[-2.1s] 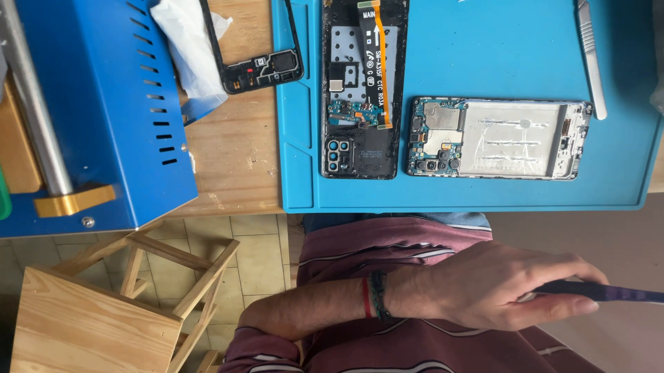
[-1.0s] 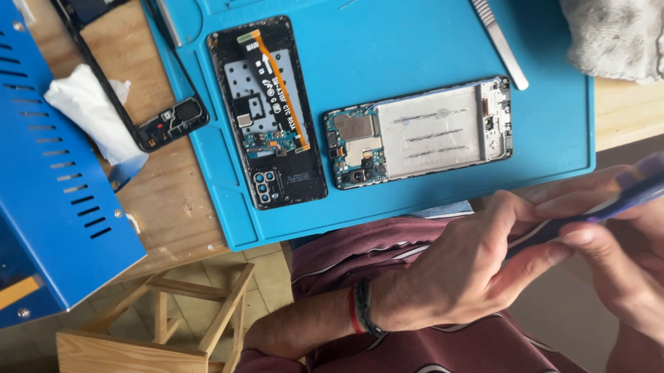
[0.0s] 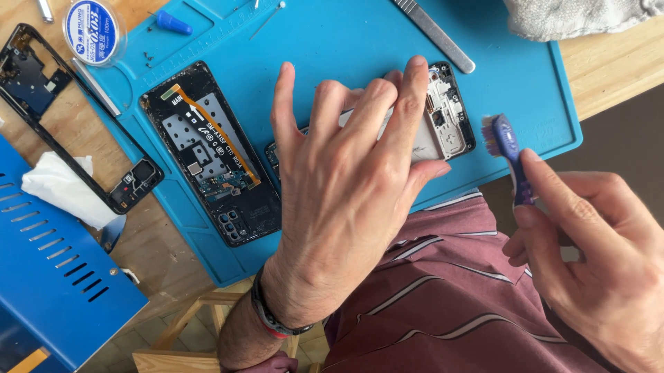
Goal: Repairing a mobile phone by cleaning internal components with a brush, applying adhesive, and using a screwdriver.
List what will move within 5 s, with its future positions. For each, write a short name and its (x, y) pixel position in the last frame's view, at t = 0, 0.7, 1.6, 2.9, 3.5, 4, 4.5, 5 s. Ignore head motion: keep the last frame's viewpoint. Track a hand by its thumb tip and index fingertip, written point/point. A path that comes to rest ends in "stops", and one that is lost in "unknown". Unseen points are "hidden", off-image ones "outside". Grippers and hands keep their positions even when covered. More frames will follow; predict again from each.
purple and white toothbrush: (521, 186) (504, 146) (493, 117) (498, 109) (487, 106) (528, 178) (511, 154) (499, 134)
left hand: (445, 174)/(417, 61) (448, 171)/(418, 66) (447, 174)/(426, 64) (450, 169)/(430, 57) (446, 174)/(430, 64) stops
right hand: (531, 203)/(527, 164) (514, 150)/(495, 119) (503, 130)/(484, 89) (505, 124)/(489, 81) (497, 117)/(477, 71) (538, 197)/(513, 155) (515, 174)/(501, 127) (513, 148)/(491, 108)

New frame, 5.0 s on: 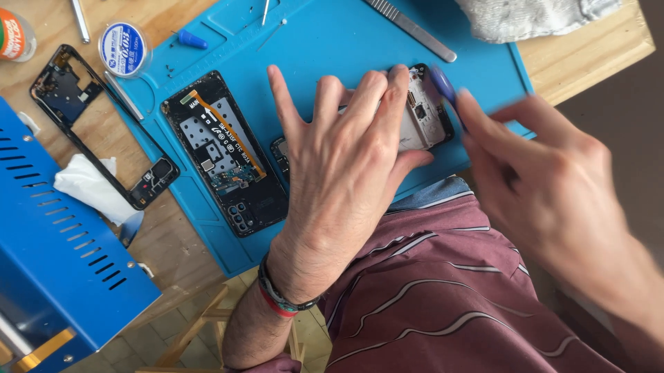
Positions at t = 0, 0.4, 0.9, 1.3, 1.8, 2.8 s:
purple and white toothbrush: (465, 124) (533, 173) (482, 138) (460, 116) (467, 109) (481, 120)
left hand: (427, 163)/(399, 70) (426, 166)/(395, 70) (428, 170)/(393, 72) (424, 169)/(391, 75) (425, 169)/(390, 73) (431, 173)/(381, 52)
right hand: (478, 136)/(456, 103) (549, 194)/(530, 153) (493, 147)/(471, 124) (468, 122)/(444, 95) (478, 114)/(458, 86) (489, 123)/(471, 96)

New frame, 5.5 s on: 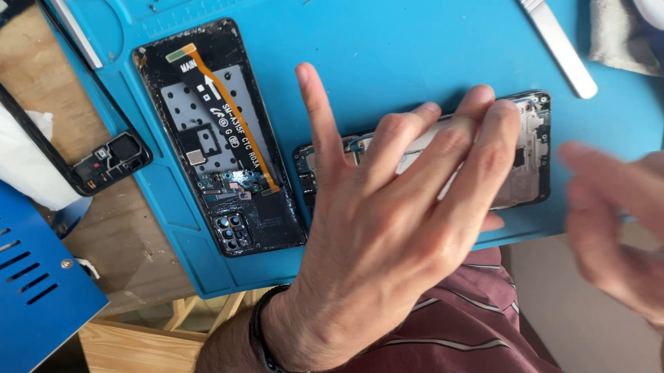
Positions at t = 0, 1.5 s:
left hand: (503, 142)/(504, 103) (491, 136)/(499, 112)
right hand: (583, 198)/(568, 144) (562, 196)/(547, 131)

